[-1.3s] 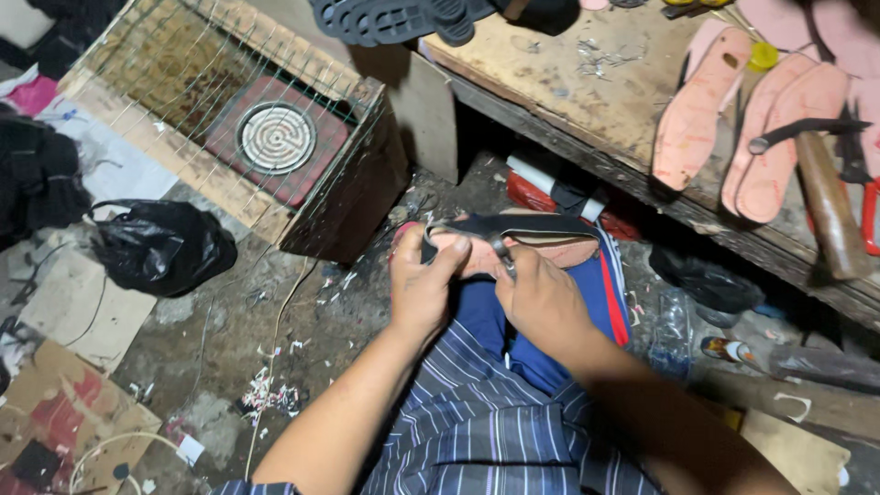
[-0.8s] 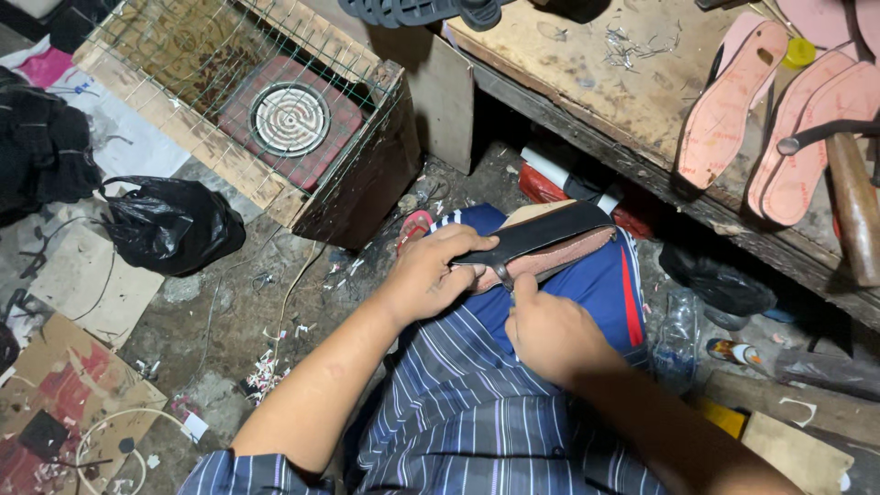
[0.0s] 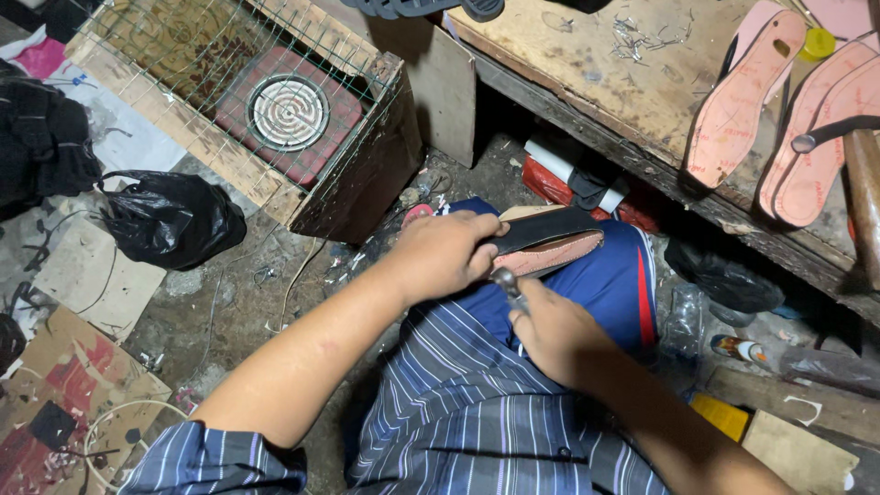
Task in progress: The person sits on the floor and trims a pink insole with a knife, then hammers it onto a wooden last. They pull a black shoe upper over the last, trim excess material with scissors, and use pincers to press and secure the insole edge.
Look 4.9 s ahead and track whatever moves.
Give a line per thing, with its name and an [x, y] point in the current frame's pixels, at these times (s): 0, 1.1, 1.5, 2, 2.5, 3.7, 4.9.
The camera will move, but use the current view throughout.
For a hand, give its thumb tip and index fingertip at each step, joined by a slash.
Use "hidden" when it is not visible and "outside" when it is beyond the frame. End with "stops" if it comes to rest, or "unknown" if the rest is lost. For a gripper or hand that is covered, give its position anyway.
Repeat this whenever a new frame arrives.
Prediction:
shoe last with black upper and pink insole: [533, 241] [467, 229] [499, 248] [541, 262] [511, 202] [515, 216] [514, 211]
metal pincers: [510, 287] [554, 268] [549, 281] [606, 282] [557, 210] [535, 246] [531, 235]
left hand: [490, 254]/[499, 230] [456, 226]/[447, 178] [497, 267]/[518, 214] [530, 279]/[564, 232] [512, 209]/[517, 172] [511, 212]/[519, 186] [502, 218]/[505, 190]
right hand: [515, 310]/[517, 288] [546, 290]/[523, 253] [556, 315]/[518, 290] [598, 316]/[596, 299] [550, 234]/[555, 213] [529, 308]/[549, 259] [560, 261]/[566, 190]

